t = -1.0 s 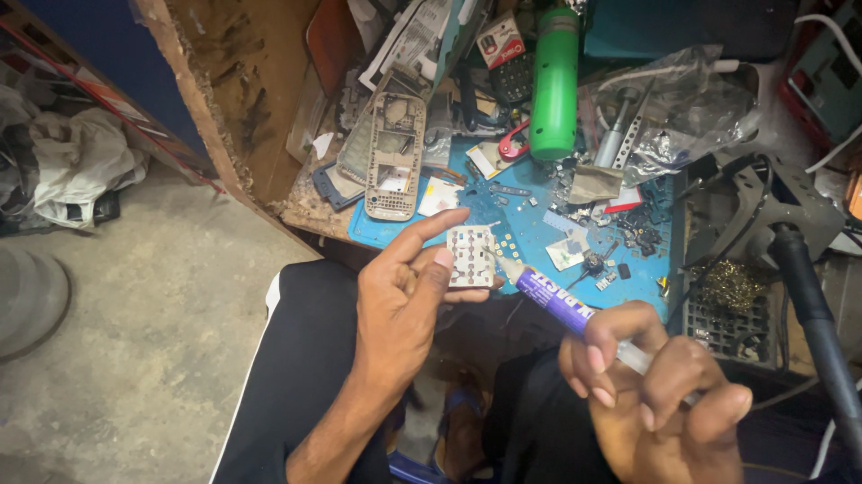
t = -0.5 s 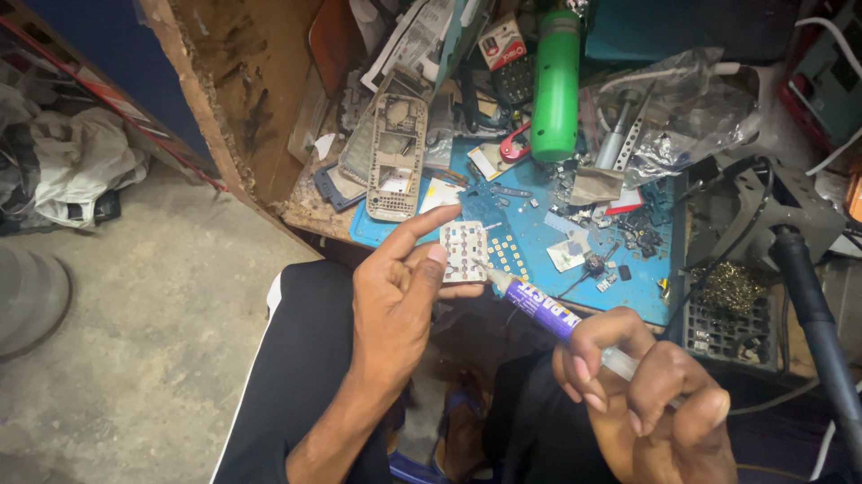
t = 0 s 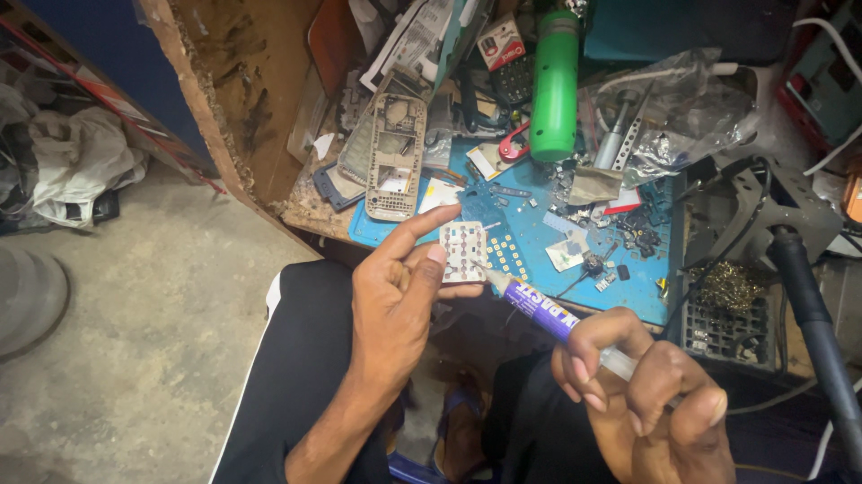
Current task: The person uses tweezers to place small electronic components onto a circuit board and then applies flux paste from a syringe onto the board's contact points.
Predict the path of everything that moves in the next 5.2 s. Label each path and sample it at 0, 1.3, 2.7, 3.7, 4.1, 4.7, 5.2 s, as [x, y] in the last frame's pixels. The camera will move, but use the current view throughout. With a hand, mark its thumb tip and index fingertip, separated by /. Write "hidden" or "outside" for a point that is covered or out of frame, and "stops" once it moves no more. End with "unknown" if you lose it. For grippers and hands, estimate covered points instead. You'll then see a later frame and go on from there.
purple flux paste syringe: [575, 332] [582, 333] [598, 326] [603, 325] [604, 325] [605, 322] [598, 329]
right hand: [726, 396]/[637, 430] [740, 397]/[645, 427] [772, 402]/[665, 423] [777, 403]/[670, 424] [774, 401]/[672, 425] [779, 406]/[672, 422] [771, 402]/[665, 426]

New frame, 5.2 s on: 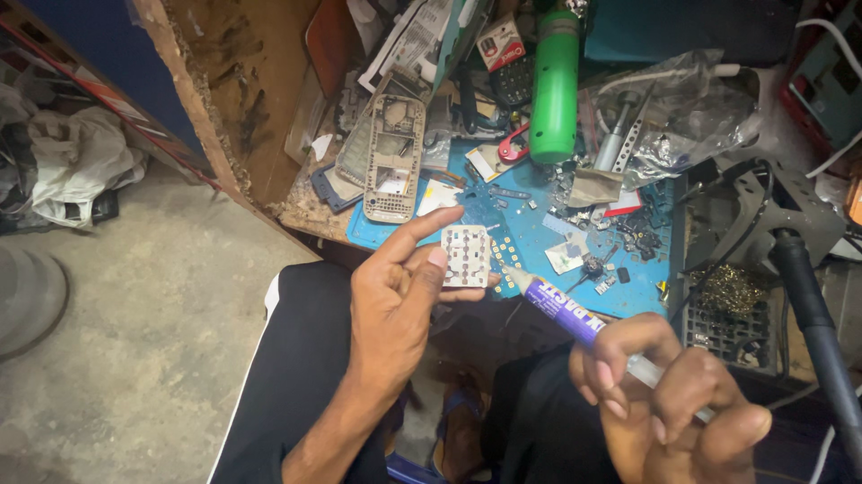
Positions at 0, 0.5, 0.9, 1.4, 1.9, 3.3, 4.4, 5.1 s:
white keypad membrane: [465, 255] [464, 254] [459, 253] [459, 255] [462, 256] [497, 279] [520, 274] [510, 279]
purple flux paste syringe: [595, 335] [615, 318] [675, 256] [652, 169] stops
left hand: [443, 250]/[460, 211] [442, 248]/[457, 210] [438, 247]/[453, 209] [435, 248]/[452, 208] [433, 250]/[452, 207] [458, 273]/[476, 224] [461, 264]/[477, 250] [479, 281]/[488, 289]
right hand: [771, 408]/[663, 430] [767, 415]/[654, 406] [631, 341]/[622, 316] [628, 226]/[609, 175] [621, 256]/[623, 203] [535, 310]/[518, 311] [560, 306]/[544, 308] [553, 308]/[537, 306]

